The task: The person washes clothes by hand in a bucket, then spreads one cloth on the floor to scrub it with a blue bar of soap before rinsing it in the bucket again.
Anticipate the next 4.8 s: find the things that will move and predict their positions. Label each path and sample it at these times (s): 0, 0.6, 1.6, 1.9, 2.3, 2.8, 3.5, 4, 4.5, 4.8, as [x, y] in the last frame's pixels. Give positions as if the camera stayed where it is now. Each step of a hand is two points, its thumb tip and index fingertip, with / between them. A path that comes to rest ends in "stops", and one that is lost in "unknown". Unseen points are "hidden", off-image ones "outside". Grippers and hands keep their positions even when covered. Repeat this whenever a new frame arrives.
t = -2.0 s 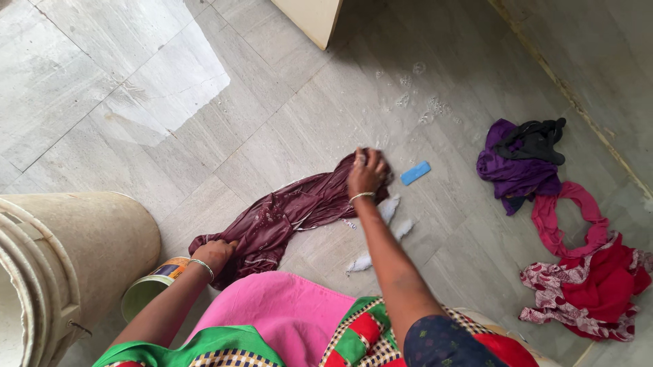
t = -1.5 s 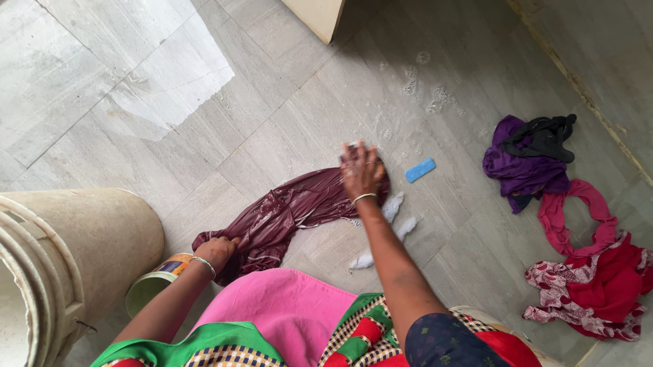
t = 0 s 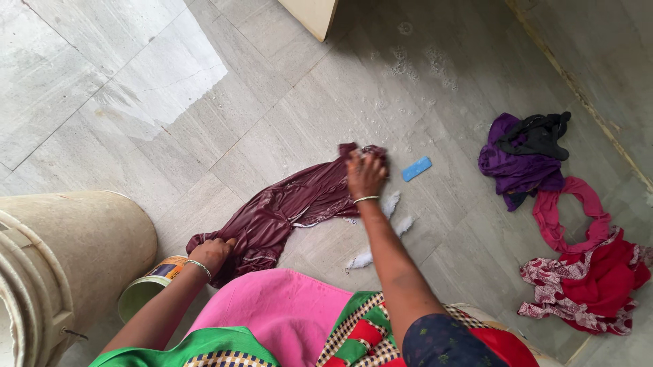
maroon garment with white trim: [286, 209] [267, 223] [321, 226] [277, 268] [278, 276] [328, 259] [342, 251] [315, 280] [318, 288] [351, 248]
left hand: [223, 251]/[230, 245] [224, 248]/[231, 240] [343, 200]/[347, 178] [347, 188]/[350, 180] [353, 185]/[358, 179] [342, 201]/[363, 204] [353, 199]/[370, 206] [333, 185]/[336, 172] [313, 201]/[328, 170] [360, 229]/[341, 193]
right hand: [347, 163]/[354, 155] [284, 206]/[276, 205] [393, 142]/[386, 133] [349, 189]/[351, 189] [363, 210]/[361, 199] [394, 187]/[369, 196] [395, 173]/[361, 175] [346, 228]/[346, 231] [353, 227]/[350, 212] [417, 275]/[403, 261]

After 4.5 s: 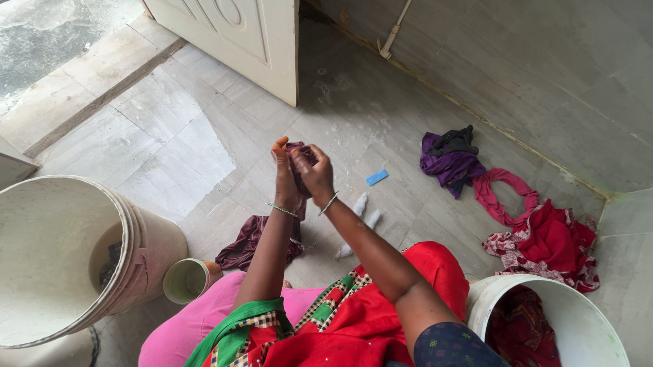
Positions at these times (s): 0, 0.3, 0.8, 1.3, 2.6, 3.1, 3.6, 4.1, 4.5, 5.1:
maroon garment with white trim: [288, 219] [305, 183] [288, 164] [313, 167] [626, 257] [594, 289] [503, 301] [500, 300] [477, 312] [482, 296]
left hand: [275, 153]/[286, 144] [322, 198]/[306, 180] [284, 161]/[299, 152] [301, 152]/[304, 143] [593, 268]/[608, 223] [570, 287]/[588, 266] [494, 278]/[508, 277] [501, 281]/[501, 286] [526, 298]/[528, 290] [514, 281]/[515, 273]
right hand: [294, 150]/[295, 151] [311, 130]/[308, 133] [300, 145]/[307, 146] [331, 136]/[334, 137] [633, 238]/[612, 218] [580, 260]/[574, 250] [523, 331]/[524, 325] [458, 318]/[470, 280] [444, 297]/[454, 274] [461, 303]/[464, 287]

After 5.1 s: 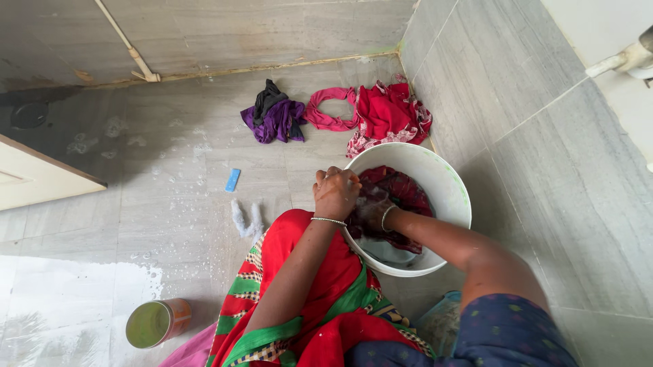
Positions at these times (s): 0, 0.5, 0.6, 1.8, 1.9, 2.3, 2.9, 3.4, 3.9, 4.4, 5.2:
maroon garment with white trim: [371, 207] [374, 202] [371, 212] [383, 205] [375, 205] [372, 211] [399, 165] [417, 148] [392, 174] [398, 183] [353, 107]
left hand: [359, 188]/[356, 181] [357, 188]/[353, 181] [356, 189]/[352, 182] [363, 194]/[357, 185] [364, 191]/[359, 181] [384, 214]/[368, 157] [381, 167]/[380, 156] [385, 130]/[391, 121] [378, 169]/[379, 149] [391, 189]/[389, 162] [351, 156]/[324, 136]
right hand: [362, 226]/[357, 212] [363, 233]/[350, 214] [388, 241]/[375, 217] [359, 224]/[349, 212] [348, 219]/[339, 204] [364, 204]/[356, 188] [429, 163]/[429, 146] [392, 184]/[377, 183] [420, 164]/[392, 162] [397, 174]/[388, 162] [368, 95]/[372, 90]

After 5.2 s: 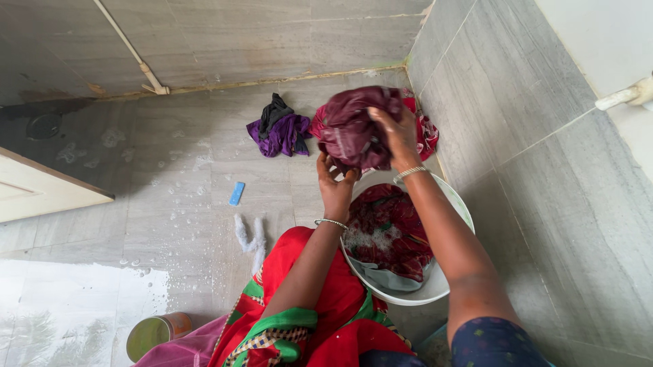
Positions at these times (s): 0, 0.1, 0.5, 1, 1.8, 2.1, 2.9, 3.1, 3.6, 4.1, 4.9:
maroon garment with white trim: [357, 126] [342, 132] [334, 174] stops
long red patterned cloth with green border: [389, 230] [389, 230] [395, 238] [400, 239] [453, 182] [430, 188] [409, 222] [410, 227] [478, 213] [426, 241] [402, 240]
left hand: [355, 174]/[329, 153] [356, 174]/[324, 154] [359, 179]/[347, 163] [387, 188]/[379, 170] [405, 231]/[370, 152] [387, 198]/[372, 168] [368, 174]/[367, 172] [364, 173]/[368, 170] [381, 193]/[376, 179] [378, 192]/[374, 184] [381, 193]/[375, 185]
right hand: [371, 114]/[375, 108] [352, 128]/[360, 107] [381, 211]/[374, 195] [383, 200]/[380, 191] [471, 139]/[500, 142] [441, 163]/[461, 153] [387, 220]/[387, 198] [434, 210]/[427, 192] [526, 167]/[542, 170] [444, 210]/[425, 191] [356, 228]/[351, 213]

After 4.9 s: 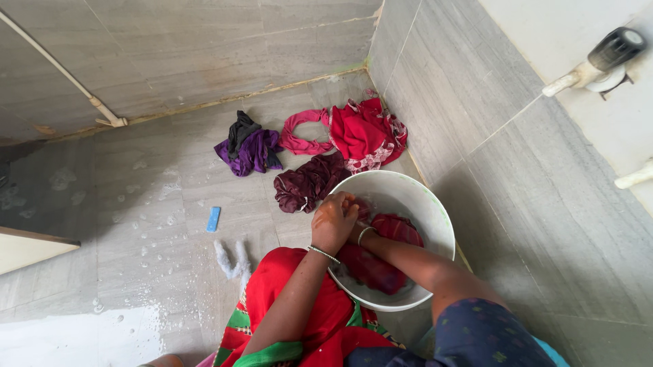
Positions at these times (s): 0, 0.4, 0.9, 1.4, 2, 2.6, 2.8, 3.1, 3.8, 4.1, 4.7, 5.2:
long red patterned cloth with green border: [383, 250] [380, 252] [379, 226] [412, 192] [371, 214] [367, 209] [394, 193] [472, 138] [496, 122] [411, 203] [392, 237] [422, 189]
left hand: [355, 207]/[349, 200] [352, 210]/[348, 202] [342, 206]/[343, 191] [378, 236]/[354, 184] [334, 208]/[335, 186] [361, 224]/[340, 178] [353, 229]/[336, 175] [381, 251]/[352, 185] [341, 199]/[350, 198] [334, 178]/[340, 169] [416, 237]/[451, 223] [359, 203]/[351, 166]
right hand: [338, 242]/[332, 228] [336, 232]/[339, 227] [389, 203]/[383, 190] [439, 187]/[453, 179] [398, 234]/[393, 185] [369, 221]/[380, 194] [409, 195]/[423, 173] [519, 166]/[514, 130] [538, 150]/[547, 121] [450, 210]/[452, 193] [398, 242]/[406, 217] [454, 200]/[466, 184]

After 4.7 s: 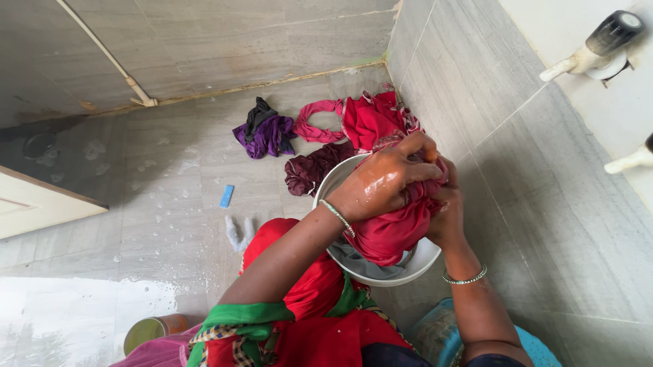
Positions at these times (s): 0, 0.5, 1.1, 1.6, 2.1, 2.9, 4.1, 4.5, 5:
long red patterned cloth with green border: [398, 209] [431, 165] [493, 128] [465, 135] [443, 143] [217, 66] [190, 155] [190, 155] [188, 161]
blue soap bar: [227, 196] [227, 196] [227, 196] [227, 196] [227, 196] [227, 196] [231, 209] [187, 238] [199, 261]
small orange tub with green interior: [155, 333] [155, 333] [155, 333] [155, 333] [155, 333] [155, 333] [156, 355] [103, 366] outside
left hand: [413, 190]/[446, 173] [366, 167]/[360, 135] [356, 163]/[361, 159] [353, 109]/[362, 105] [336, 121]/[344, 117] outside [130, 353]/[128, 336] outside/[78, 364] [189, 310]/[182, 291]
right hand: [399, 199]/[407, 175] [449, 151]/[461, 135] [524, 124]/[539, 110] [502, 130]/[513, 114] [465, 136]/[476, 127] [186, 90]/[188, 55] [236, 209]/[233, 202] [197, 236]/[186, 232] [208, 265]/[189, 256]

